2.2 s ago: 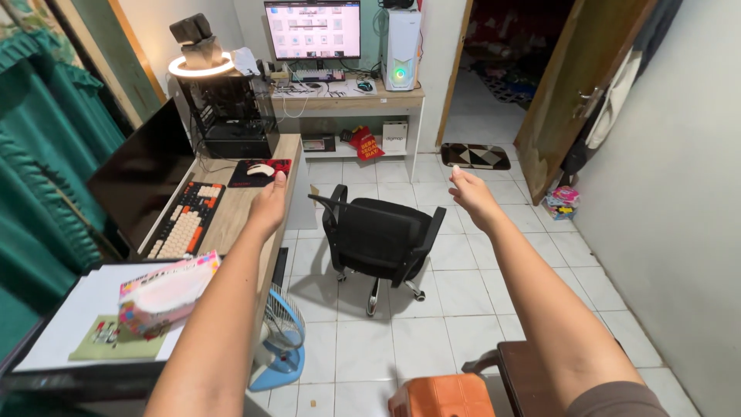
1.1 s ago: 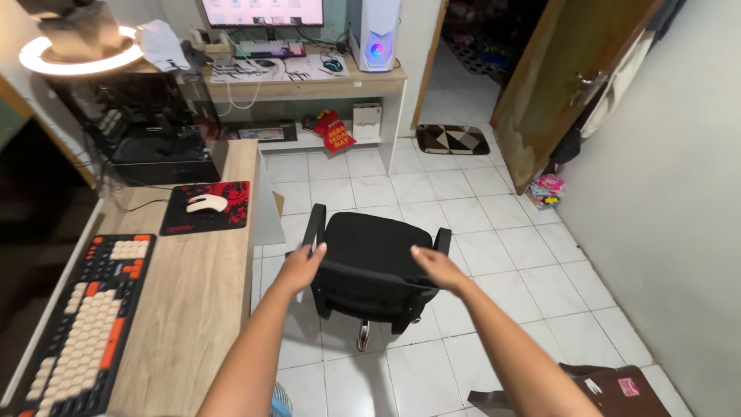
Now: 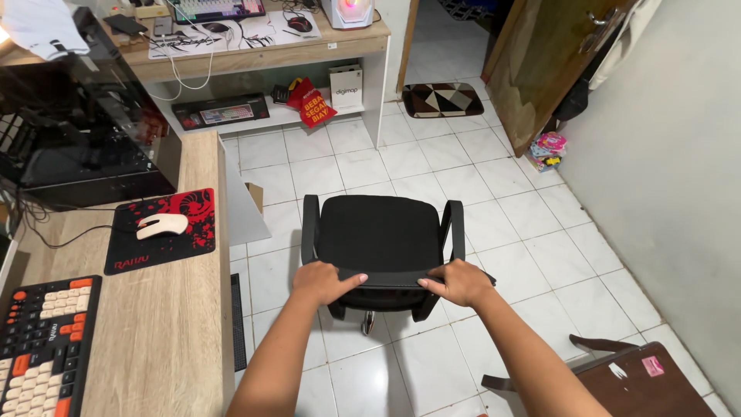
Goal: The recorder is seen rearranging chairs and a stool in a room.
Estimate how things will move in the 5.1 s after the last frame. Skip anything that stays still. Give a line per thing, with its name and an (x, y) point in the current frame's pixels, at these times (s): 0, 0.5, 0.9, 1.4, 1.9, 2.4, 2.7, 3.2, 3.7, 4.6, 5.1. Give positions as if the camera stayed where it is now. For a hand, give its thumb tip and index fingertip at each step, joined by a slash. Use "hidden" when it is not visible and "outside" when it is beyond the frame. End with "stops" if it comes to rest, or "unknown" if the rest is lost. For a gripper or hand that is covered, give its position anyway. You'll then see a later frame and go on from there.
black mesh-back office chair: (380, 253) (378, 246) (373, 239) (374, 231) (375, 225) (374, 215) (374, 212) (376, 206) (373, 194) (360, 179) (352, 175)
left hand: (365, 280)/(331, 291) (363, 265)/(327, 281) (366, 253)/(331, 272) (376, 240)/(341, 262) (369, 227)/(337, 241) (341, 210)/(318, 210) (337, 201)/(319, 199) (333, 191)/(317, 187) (342, 178)/(320, 186) (368, 162)/(342, 183) (378, 153)/(352, 173)
right hand: (420, 281)/(431, 279) (416, 267)/(429, 262) (418, 251)/(431, 247) (426, 235)/(437, 231) (419, 225)/(429, 227) (388, 217)/(403, 222) (382, 217)/(401, 218) (376, 207)/(395, 214) (385, 190)/(402, 190) (411, 152)/(413, 152) (417, 136)/(414, 135)

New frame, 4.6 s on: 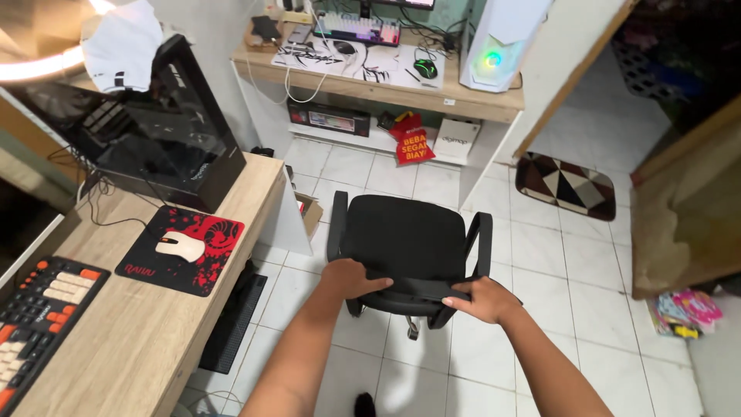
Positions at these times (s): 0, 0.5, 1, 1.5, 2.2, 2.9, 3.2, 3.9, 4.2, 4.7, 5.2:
black mesh-back office chair: (405, 256) (413, 244) (437, 241) (452, 241) (471, 231) (478, 222) (481, 213) (487, 193) (486, 190) (486, 175) (487, 171)
left hand: (388, 284)/(354, 288) (408, 276)/(373, 277) (437, 275)/(401, 285) (459, 273)/(423, 290) (488, 263)/(452, 283) (507, 240)/(484, 276) (508, 233)/(486, 270) (517, 204)/(507, 241) (516, 198)/(512, 237) (516, 181)/(514, 216) (517, 169)/(517, 206)
right hand: (444, 301)/(453, 291) (464, 280)/(467, 268) (489, 269)/(485, 253) (506, 260)/(497, 243) (519, 238)/(502, 223) (526, 210)/(504, 201) (528, 201)/(504, 193) (521, 171)/(496, 168) (517, 166)/(491, 164) (508, 149)/(483, 150) (500, 140)/(475, 144)

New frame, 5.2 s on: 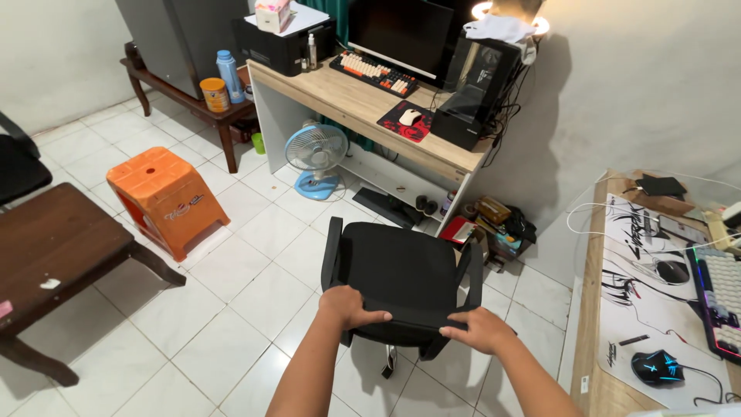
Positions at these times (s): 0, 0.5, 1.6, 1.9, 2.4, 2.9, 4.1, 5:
black mesh-back office chair: (398, 285) (399, 283) (391, 282) (386, 284) (373, 291) (341, 307) (279, 349) (266, 350)
left hand: (389, 320)/(349, 320) (370, 328)/(373, 315) (349, 333)/(364, 326) (349, 341)/(361, 333) (340, 348)/(353, 337) (307, 378)/(321, 362) outside outside
right hand: (443, 333)/(452, 320) (457, 327)/(463, 311) (449, 325)/(454, 305) (447, 327)/(452, 306) (440, 325)/(443, 305) (409, 337)/(411, 313) (343, 382)/(345, 345) (323, 373)/(328, 339)

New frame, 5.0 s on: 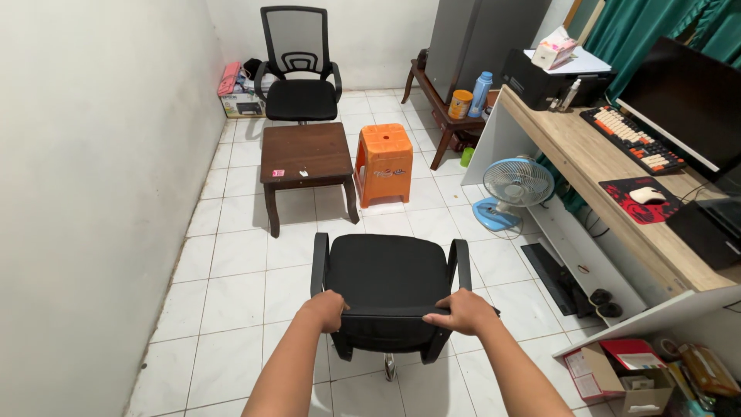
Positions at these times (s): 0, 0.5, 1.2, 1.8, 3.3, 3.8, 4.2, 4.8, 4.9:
black mesh-back office chair: (387, 293) (389, 288) (385, 283) (388, 287) (389, 278) stops
left hand: (327, 317)/(347, 311) (329, 306)/(351, 300) (337, 304)/(349, 300) (354, 308)/(354, 297) (331, 109)/(329, 122) (385, 123)/(383, 135) (389, 150)/(390, 163) (325, 181)/(325, 193) (323, 188)/(322, 199)
right hand: (425, 321)/(441, 307) (426, 312)/(443, 300) (427, 306)/(439, 294) (459, 297)/(472, 285) (538, 170)/(534, 187) (533, 259)/(530, 276) (462, 276)/(470, 288) (321, 291)/(329, 296) (316, 295)/(320, 299)

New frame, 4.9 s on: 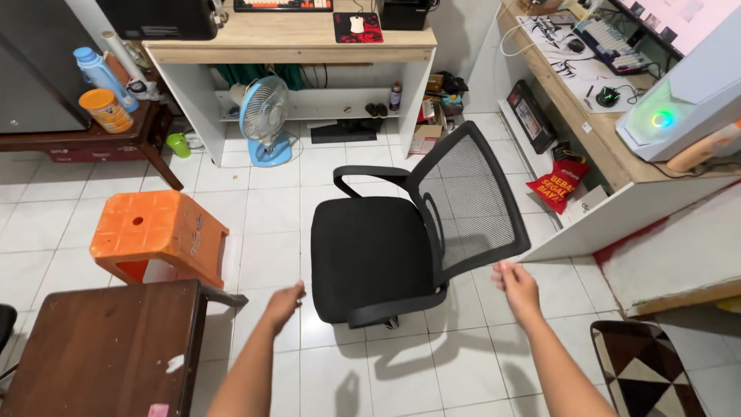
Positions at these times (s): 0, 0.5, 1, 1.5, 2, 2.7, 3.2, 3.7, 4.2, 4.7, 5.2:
black mesh-back office chair: (403, 247) (403, 247) (403, 247) (402, 241) (398, 243) (376, 263) (354, 272) (347, 276) (334, 282) (331, 290) (327, 295)
left hand: (301, 283)/(304, 292) (316, 317)/(318, 325) (318, 305)/(308, 309) (327, 294)/(318, 293) (320, 300)/(311, 298) (292, 328)/(283, 326) (271, 343)/(264, 344) (263, 348)/(248, 347) (252, 364)/(236, 364) (248, 372)/(234, 371) (245, 381)/(229, 380)
right hand: (504, 264)/(497, 266) (440, 300)/(447, 302) (435, 283)/(445, 285) (432, 288)/(440, 281) (430, 296)/(437, 285) (406, 319)/(413, 312) (377, 327)/(387, 328) (373, 339)/(383, 337) (362, 348)/(367, 348) (358, 357)/(362, 360) (356, 365)/(362, 367)

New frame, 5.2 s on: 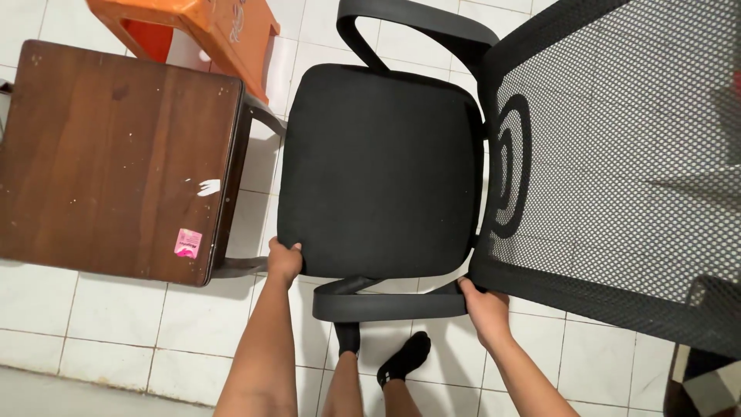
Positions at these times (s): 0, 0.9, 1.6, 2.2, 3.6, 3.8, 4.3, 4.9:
black mesh-back office chair: (443, 171) (443, 176) (446, 179) (462, 176) stops
left hand: (298, 245)/(277, 237) (293, 250)/(272, 243) (296, 251)/(272, 251) (326, 216)/(300, 210) unknown
right hand: (462, 280)/(465, 283) (460, 290)/(464, 289) (452, 289)/(457, 294) (495, 324)/(529, 251) unknown

